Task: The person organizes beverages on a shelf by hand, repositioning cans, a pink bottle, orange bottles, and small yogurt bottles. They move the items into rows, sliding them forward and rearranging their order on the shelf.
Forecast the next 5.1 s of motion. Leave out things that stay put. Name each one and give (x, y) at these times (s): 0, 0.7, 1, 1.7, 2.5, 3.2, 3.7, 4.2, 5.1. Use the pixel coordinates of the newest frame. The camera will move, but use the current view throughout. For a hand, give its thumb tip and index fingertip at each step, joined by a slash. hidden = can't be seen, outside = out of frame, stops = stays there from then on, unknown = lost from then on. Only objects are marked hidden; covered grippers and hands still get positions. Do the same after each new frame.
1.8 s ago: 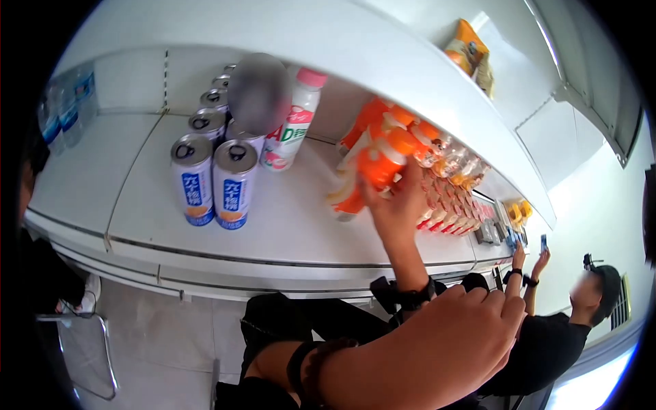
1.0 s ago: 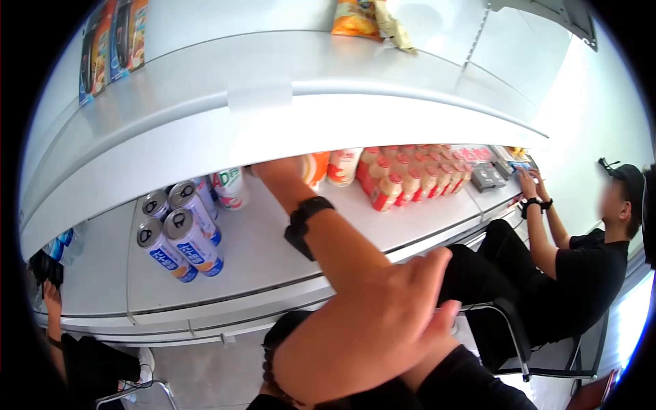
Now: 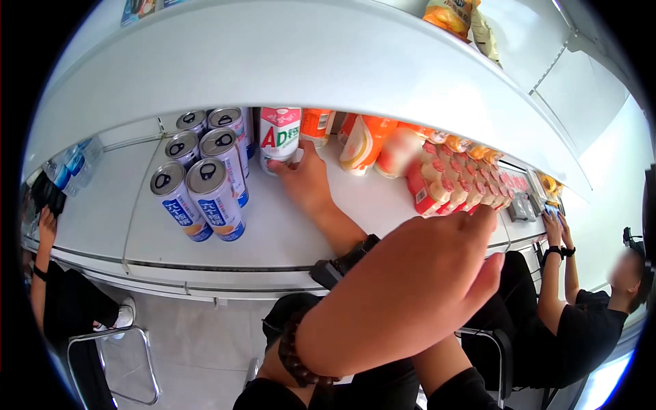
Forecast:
pink and white AD milk bottle: (280, 134) (308, 140) (276, 144) (273, 128) stops
orange bottle with white swirl: (364, 143) (364, 143) (364, 143) (364, 143) (370, 137) (344, 123) (346, 119) (343, 119) (349, 121)
orange bottle with cream label: (400, 151) (400, 151) (400, 151) (400, 151) (410, 144) (397, 135) (395, 132) (396, 130) (400, 133)
left hand: (494, 266)/(482, 232) (510, 289)/(505, 257) (527, 298)/(522, 272) (526, 286)/(524, 270) (383, 189)/(386, 163) (365, 181)/(345, 151) (364, 185)/(343, 152) (355, 170)/(310, 137) (351, 167)/(318, 127)
right hand: (272, 164)/(294, 145) (306, 169)/(324, 149) (296, 183)/(299, 154) (307, 179)/(300, 167) (385, 175)/(426, 153) (368, 188)/(394, 145) (363, 187)/(395, 144) (364, 184)/(400, 145) (368, 190)/(399, 148)

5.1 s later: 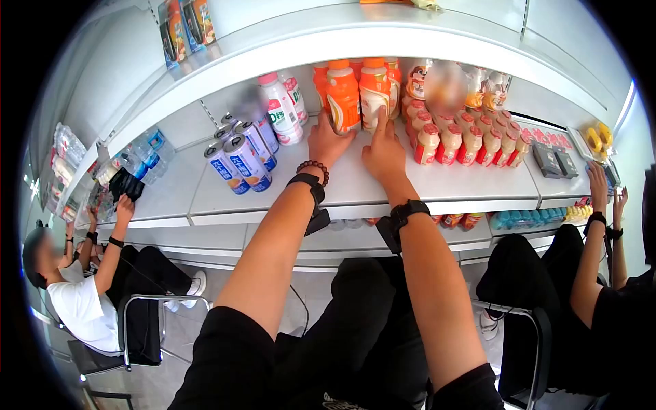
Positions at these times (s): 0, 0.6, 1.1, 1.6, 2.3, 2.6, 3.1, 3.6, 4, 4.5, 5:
left hand: (355, 133)/(325, 107) (355, 134)/(328, 113) (358, 137)/(326, 118) (347, 162)/(332, 143) (342, 184)/(332, 163) (342, 184)/(333, 162) (343, 189)/(334, 167) (344, 328)/(333, 306) (347, 308)/(339, 308) (316, 332)/(310, 333) (314, 349)/(310, 347)
right hand: (368, 148)/(385, 109) (374, 148)/(369, 128) (375, 147)/(376, 125) (361, 167)/(373, 145) (370, 187)/(377, 167) stops

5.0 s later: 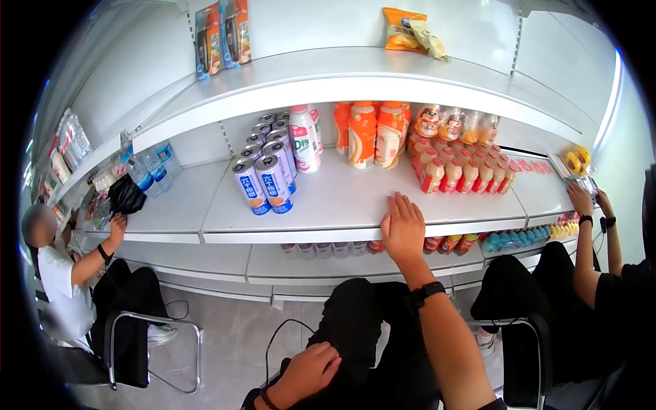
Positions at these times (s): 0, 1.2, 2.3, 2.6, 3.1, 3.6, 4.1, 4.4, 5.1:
left hand: (341, 362)/(335, 361) (335, 310)/(337, 308) (366, 311)/(357, 299) (369, 305)/(363, 303) (375, 361)/(372, 359) (364, 361)/(362, 357) (359, 329)/(358, 324) (350, 313)/(351, 311) (393, 262)/(397, 251)

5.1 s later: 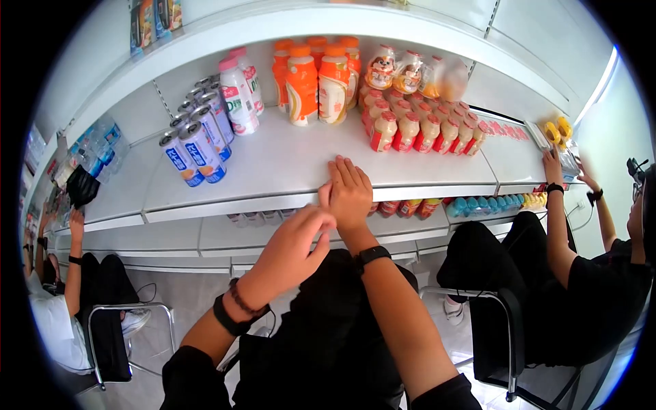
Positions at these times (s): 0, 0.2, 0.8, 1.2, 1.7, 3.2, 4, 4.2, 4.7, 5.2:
left hand: (326, 235)/(330, 222) (302, 186)/(301, 167) (295, 187)/(298, 174) (299, 185)/(297, 171) (298, 188)/(297, 172) (296, 187)/(302, 176) (257, 202)/(268, 199) (204, 208)/(202, 191) (222, 169)/(174, 164) (227, 165)/(193, 164)

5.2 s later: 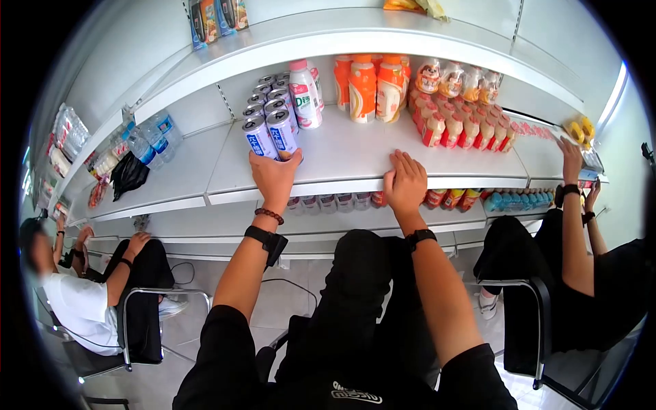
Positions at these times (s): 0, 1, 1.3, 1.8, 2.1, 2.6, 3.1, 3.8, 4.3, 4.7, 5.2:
blue and white drink can: (260, 140) (291, 135) (309, 122) (309, 120) (304, 119) stops
blue and white drink can: (283, 135) (311, 125) (326, 114) (326, 113) (326, 113) (326, 113) (326, 113) (327, 94) (322, 85) (326, 78) (338, 68)
left hand: (300, 152)/(265, 150) (313, 151)/(290, 150) (328, 140)/(305, 137) (325, 143)/(302, 138) (318, 143)/(299, 139) (316, 146)/(310, 142) (324, 148)/(317, 146) (325, 147)/(322, 147) stops
right hand: (393, 170)/(394, 156) (393, 169)/(395, 156) (393, 170)/(394, 156) (393, 169)/(393, 157) (394, 170)/(394, 160) (393, 169)/(393, 158) (358, 150)/(364, 136) (332, 121)/(341, 119) (331, 124)/(328, 111) (329, 121)/(325, 107) (328, 122)/(327, 115)

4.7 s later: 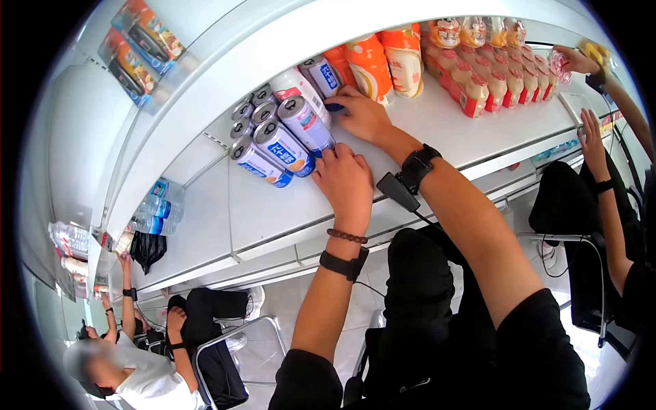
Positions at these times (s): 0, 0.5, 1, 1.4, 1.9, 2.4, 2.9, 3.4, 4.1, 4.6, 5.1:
blue and white drink can: (305, 126) (305, 126) (307, 124) (325, 112) (333, 94) (331, 87) (334, 87) (326, 86) stops
blue and white drink can: (322, 80) (343, 67) (343, 67) (343, 67) (343, 67) (343, 67) hidden hidden hidden hidden hidden
blue and white drink can: (284, 149) (284, 149) (284, 149) (284, 149) (284, 149) (284, 149) (284, 149) (284, 149) (284, 149) (306, 136) (339, 109)
left hand: (352, 156)/(348, 157) (353, 156)/(348, 156) (353, 155)/(339, 144) (356, 153)/(344, 143) (352, 155)/(350, 156) (353, 156)/(350, 156) (351, 157)/(347, 156) (351, 158)/(347, 157) (301, 189)/(293, 181) (313, 186)/(300, 158) (345, 155)/(331, 138)
right hand: (341, 118)/(327, 102) (339, 120)/(334, 111) (320, 153)/(325, 129) (331, 140)/(344, 117) (336, 119)/(352, 91) (343, 118)/(350, 94) (347, 123)/(343, 104) (338, 123)/(339, 122) (341, 124)/(342, 127) (340, 117)/(340, 113) (357, 104)/(357, 97)

